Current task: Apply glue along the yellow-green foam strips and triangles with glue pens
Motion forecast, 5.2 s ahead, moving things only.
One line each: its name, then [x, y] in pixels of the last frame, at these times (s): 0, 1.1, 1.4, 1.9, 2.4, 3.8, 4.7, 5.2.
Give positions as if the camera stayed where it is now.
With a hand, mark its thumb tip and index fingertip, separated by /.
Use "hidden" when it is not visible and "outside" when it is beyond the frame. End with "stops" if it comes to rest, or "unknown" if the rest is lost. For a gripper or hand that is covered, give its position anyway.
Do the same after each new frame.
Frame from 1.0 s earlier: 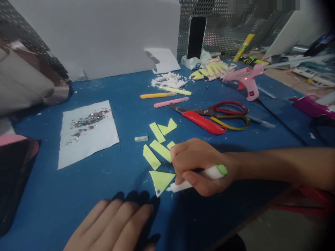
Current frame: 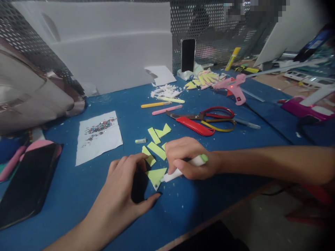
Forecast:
white glue pen with green end: [185, 169] [181, 178] [182, 179] [182, 178] [181, 174] [179, 171] [178, 173] [180, 175]
left hand: [151, 187]/[148, 165] [157, 188]/[153, 161] [157, 186]/[153, 161] [156, 187]/[153, 162] [155, 187]/[153, 163] [155, 185]/[154, 162] [155, 186]/[154, 163] [158, 190]/[155, 163]
right hand: [172, 165]/[174, 177] [168, 180]/[174, 183] [168, 181]/[178, 184] [167, 182]/[178, 184] [166, 179]/[174, 182] [165, 173]/[175, 179] [164, 183]/[173, 181] [164, 185]/[175, 181]

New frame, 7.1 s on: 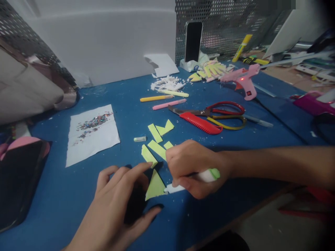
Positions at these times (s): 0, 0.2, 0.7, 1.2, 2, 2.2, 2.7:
white glue pen with green end: [192, 182] [192, 183] [194, 187] [201, 200] [202, 203] [200, 192] [200, 191]
left hand: [155, 198]/[151, 166] [150, 195]/[146, 162] [152, 193]/[147, 162] [150, 195]/[147, 152] [149, 199]/[143, 156] [149, 201]/[140, 156] [151, 205]/[139, 156]
right hand: [174, 186]/[189, 186] [174, 188]/[185, 187] [176, 190]/[191, 192] [185, 213]/[194, 207] [186, 221]/[193, 209] [186, 198]/[188, 202] [185, 195]/[193, 198]

